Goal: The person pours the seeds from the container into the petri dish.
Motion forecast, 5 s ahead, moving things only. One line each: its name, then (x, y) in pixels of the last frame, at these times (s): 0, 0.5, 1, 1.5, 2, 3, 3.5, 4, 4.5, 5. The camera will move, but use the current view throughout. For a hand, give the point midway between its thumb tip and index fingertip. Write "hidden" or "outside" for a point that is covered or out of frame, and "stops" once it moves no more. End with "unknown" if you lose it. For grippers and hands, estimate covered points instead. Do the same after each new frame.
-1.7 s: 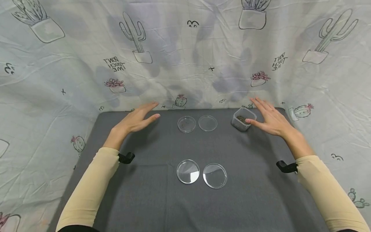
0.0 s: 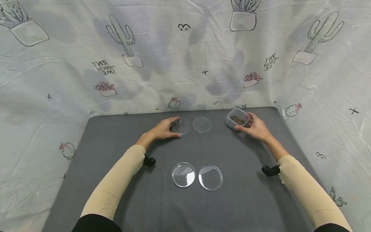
clear square plastic seed container: (238, 120) (235, 119) (226, 113) (210, 109) (201, 109) (194, 112) (192, 114) (190, 113) (187, 114) (186, 115)
right hand: (241, 119) (238, 117) (230, 112) (213, 107) (201, 108) (192, 112) (189, 114) (187, 114) (185, 115) (183, 115)

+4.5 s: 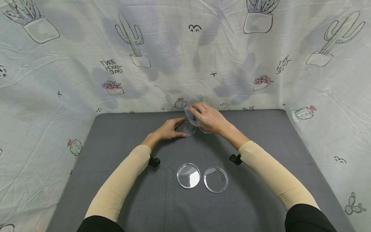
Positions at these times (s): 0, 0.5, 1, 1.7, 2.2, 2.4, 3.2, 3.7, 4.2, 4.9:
clear square plastic seed container: (194, 115) (193, 116) (192, 115) (191, 114) (192, 115) (193, 115) (206, 111) (224, 110) (244, 113) (253, 116)
right hand: (192, 116) (190, 117) (188, 115) (187, 116) (188, 115) (190, 115) (206, 111) (226, 110) (248, 111) (257, 115)

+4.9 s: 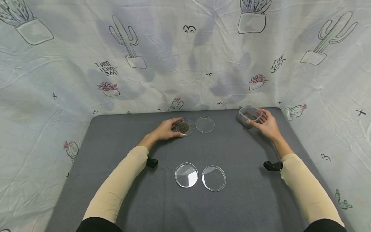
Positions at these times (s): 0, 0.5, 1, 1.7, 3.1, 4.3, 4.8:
clear round petri dish lid: (205, 124) (205, 124) (205, 124) (205, 124) (206, 119) (214, 115) (215, 114)
right hand: (254, 115) (255, 116) (259, 113) (238, 113) (207, 119) (214, 113) (215, 111)

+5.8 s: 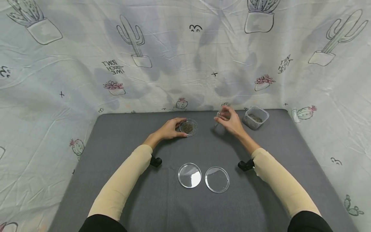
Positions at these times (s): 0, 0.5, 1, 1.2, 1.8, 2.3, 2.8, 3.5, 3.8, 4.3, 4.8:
clear round petri dish lid: (220, 117) (214, 116) (206, 119) (202, 121) (193, 124) (188, 126) (187, 127) stops
right hand: (218, 111) (209, 115) (200, 119) (197, 120) (188, 124) (184, 126) (183, 127) (188, 125) (189, 127) (189, 127) (195, 126)

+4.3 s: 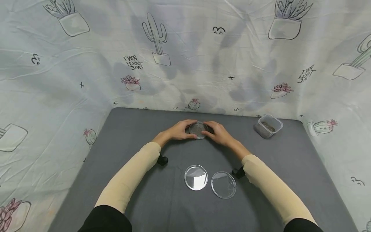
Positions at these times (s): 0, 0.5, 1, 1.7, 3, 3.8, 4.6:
clear square plastic seed container: (268, 126) (268, 126) (268, 126) (270, 126) (269, 134) (245, 134) (216, 157)
left hand: (195, 128) (190, 127) (186, 147) (192, 172) (186, 182) unknown
right hand: (200, 127) (206, 128) (234, 122) (275, 125) (273, 135) (246, 137) (217, 158)

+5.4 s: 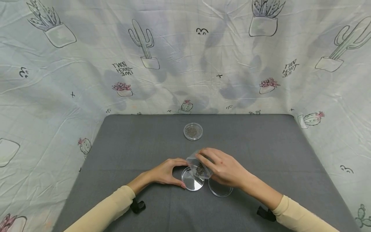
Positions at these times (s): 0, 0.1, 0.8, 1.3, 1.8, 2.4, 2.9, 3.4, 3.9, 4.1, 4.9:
clear square plastic seed container: (201, 164) (200, 164) (197, 164) (195, 163) (194, 165) (193, 165) (193, 166) (194, 165) (198, 163) (202, 157) (256, 121)
right hand: (202, 164) (201, 163) (193, 166) (193, 167) (192, 170) (192, 171) (191, 173) (193, 167) (201, 163) (206, 157) (260, 123)

